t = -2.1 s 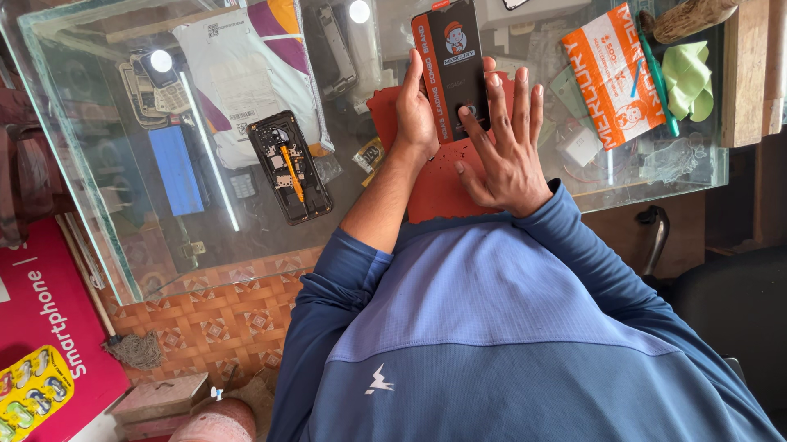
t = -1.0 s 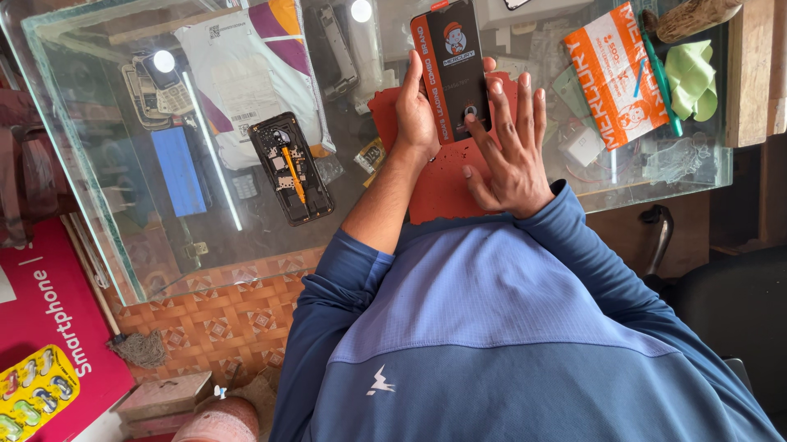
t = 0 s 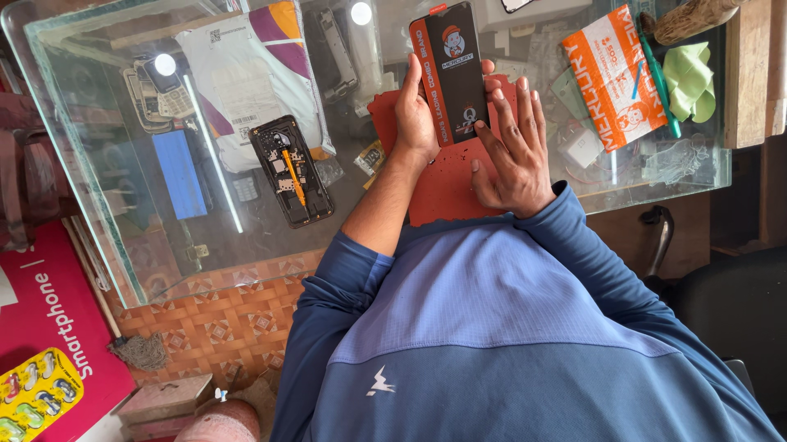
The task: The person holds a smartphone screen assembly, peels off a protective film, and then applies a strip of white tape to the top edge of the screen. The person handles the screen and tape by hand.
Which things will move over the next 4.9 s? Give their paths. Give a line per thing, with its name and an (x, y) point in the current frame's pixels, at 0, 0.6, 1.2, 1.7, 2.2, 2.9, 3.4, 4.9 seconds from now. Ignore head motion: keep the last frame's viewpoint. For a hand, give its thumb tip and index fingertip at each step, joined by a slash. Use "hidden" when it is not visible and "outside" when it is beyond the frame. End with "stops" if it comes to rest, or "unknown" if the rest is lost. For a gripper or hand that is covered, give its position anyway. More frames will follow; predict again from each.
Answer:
phone screen assembly with green backing: (450, 74) (480, 78) hidden hidden hidden hidden hidden hidden
open phone body with battery: hidden hidden (467, 101) (470, 106) (469, 108) (471, 108) (427, 85) (428, 85)
left hand: (408, 55)/(480, 56) (427, 68)/(471, 42) (425, 73)/(489, 50) (437, 80)/(493, 90) (440, 80)/(495, 97) (440, 78)/(495, 99) (369, 61)/(440, 28) (370, 65)/(441, 31)
right hand: (480, 161)/(478, 123) (486, 116)/(507, 110) (497, 85)/(517, 62) (492, 86)/(514, 40) (493, 87)/(508, 41) (495, 86)/(509, 45) (489, 131)/(484, 122) (487, 121)/(478, 119)

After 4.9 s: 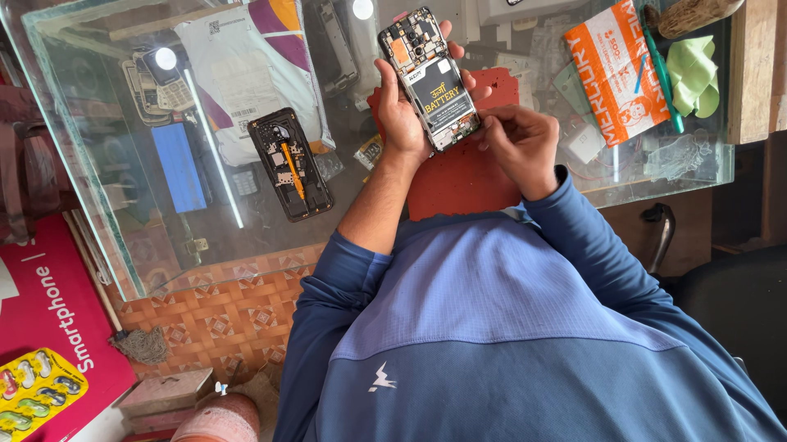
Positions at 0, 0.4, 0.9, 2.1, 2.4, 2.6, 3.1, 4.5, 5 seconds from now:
open phone body with battery: (429, 80) (432, 75) (449, 81) (454, 75) (454, 75) (450, 72) stops
left hand: (370, 59)/(443, 25) (373, 62)/(428, 20) (388, 63)/(449, 28) (451, 75)/(442, 20) (450, 77)/(442, 20) (447, 74)/(434, 19) (445, 78)/(430, 19) stops
right hand: (489, 116)/(480, 114) (452, 146)/(484, 88) (455, 136)/(491, 86) (461, 126)/(512, 76) (464, 127)/(506, 81) (463, 127)/(517, 76) stops

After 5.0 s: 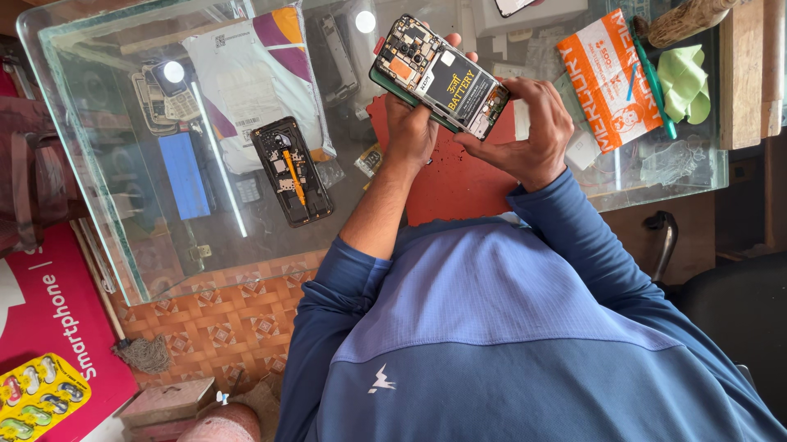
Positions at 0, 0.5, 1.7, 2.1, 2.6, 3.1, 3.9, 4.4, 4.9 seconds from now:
phone screen assembly with green backing: (430, 82) (432, 81) (362, 175) (346, 190) (347, 181) (353, 184) (346, 167) (434, 161) (498, 144)
open phone body with battery: (443, 77) (444, 79) (439, 90) (494, 39) (479, 61) (571, 19) stops
left hand: (441, 85)/(425, 31) (446, 94)/(425, 26) (363, 169)/(338, 127) (345, 182)/(316, 142) (340, 170)/(315, 135) (325, 174)/(332, 141) (317, 167)/(319, 131) (396, 164)/(391, 115) (451, 148)/(458, 114)
right hand: (456, 135)/(507, 83) (455, 138)/(507, 84) (466, 132)/(488, 104) (501, 86)/(544, 56) (485, 106)/(528, 75) (428, 144)/(416, 92) (580, 164)/(562, 162) (507, 140)/(515, 113) (520, 95)/(519, 79)

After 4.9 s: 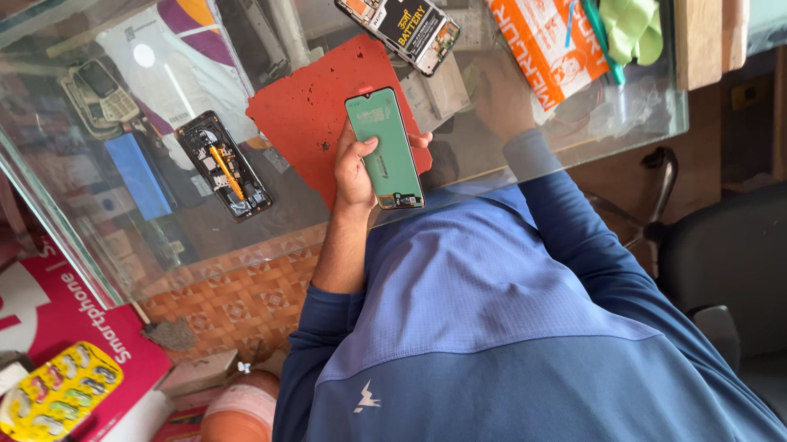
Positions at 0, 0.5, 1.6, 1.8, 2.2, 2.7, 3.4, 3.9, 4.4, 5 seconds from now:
phone screen assembly with green backing: (385, 149) (358, 132) (385, 111) stops
roll of white tape: hidden hidden (488, 168) (446, 137) (469, 141) (484, 162) (493, 163) (474, 142) (467, 145) (465, 142)
left hand: (373, 142)/(386, 106) (353, 118)/(325, 87) (430, 147)/(400, 87) (445, 152)/(448, 110) (462, 155)/(468, 128) (466, 165)/(475, 140) (476, 172)/(482, 150) (488, 178)/(464, 161) stops
right hand: (479, 80)/(478, 63) (465, 91)/(473, 89) (502, 159)/(504, 152) (482, 132)/(464, 106) (469, 160)/(469, 145) (512, 175)/(486, 185) (521, 170)/(498, 172) (495, 160)/(511, 138) (488, 153)/(503, 142) (489, 152)/(507, 140)

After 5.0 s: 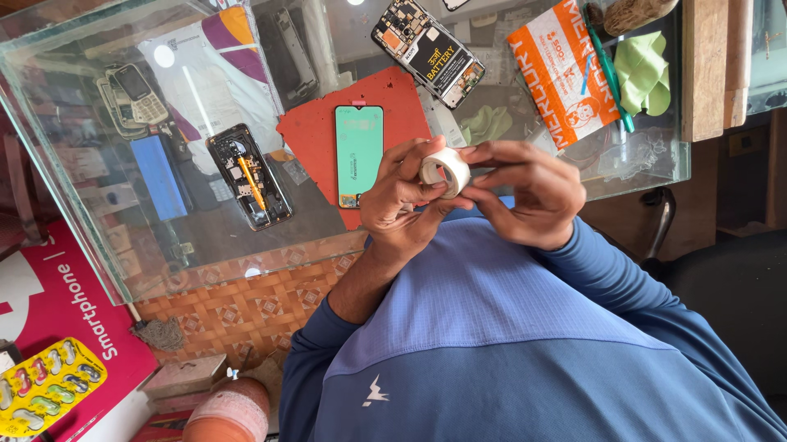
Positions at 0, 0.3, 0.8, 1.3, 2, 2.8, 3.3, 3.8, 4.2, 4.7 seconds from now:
roll of white tape: (444, 173) (446, 172) (460, 170) (468, 173) (468, 177) (469, 182) stops
left hand: (467, 203)/(439, 190) (468, 202)/(439, 188) (477, 201)/(457, 174) (465, 187)/(468, 168) (461, 191)/(465, 176) (464, 188)/(479, 171) (469, 189)/(491, 166) (466, 190)/(488, 167) (466, 189)/(488, 168) (467, 192)/(482, 169)
right hand: (467, 183)/(483, 172) (473, 174)/(484, 165) (485, 178)/(496, 168) (504, 163)/(508, 160) (489, 182)/(488, 173) (513, 166)/(522, 173) (517, 166)/(526, 173) (525, 165)/(541, 160) (517, 196)/(513, 163) (511, 194)/(512, 157)

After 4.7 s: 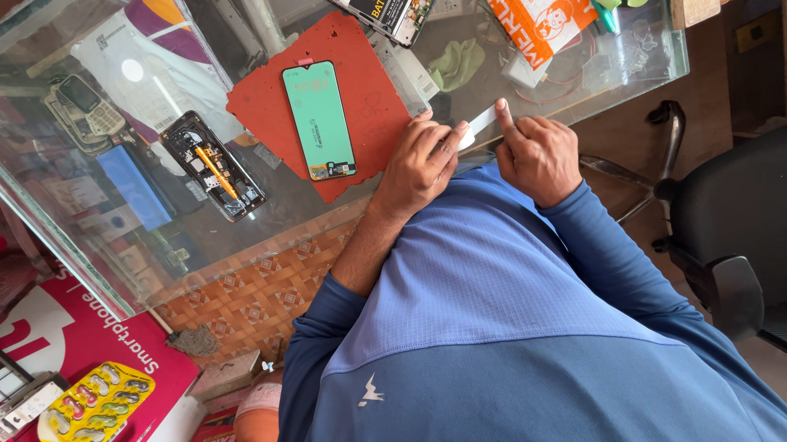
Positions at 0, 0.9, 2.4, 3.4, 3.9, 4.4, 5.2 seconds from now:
right hand: (504, 142)/(497, 101) (503, 139)/(482, 108) (494, 146)/(472, 114) (550, 79)/(553, 90) unknown

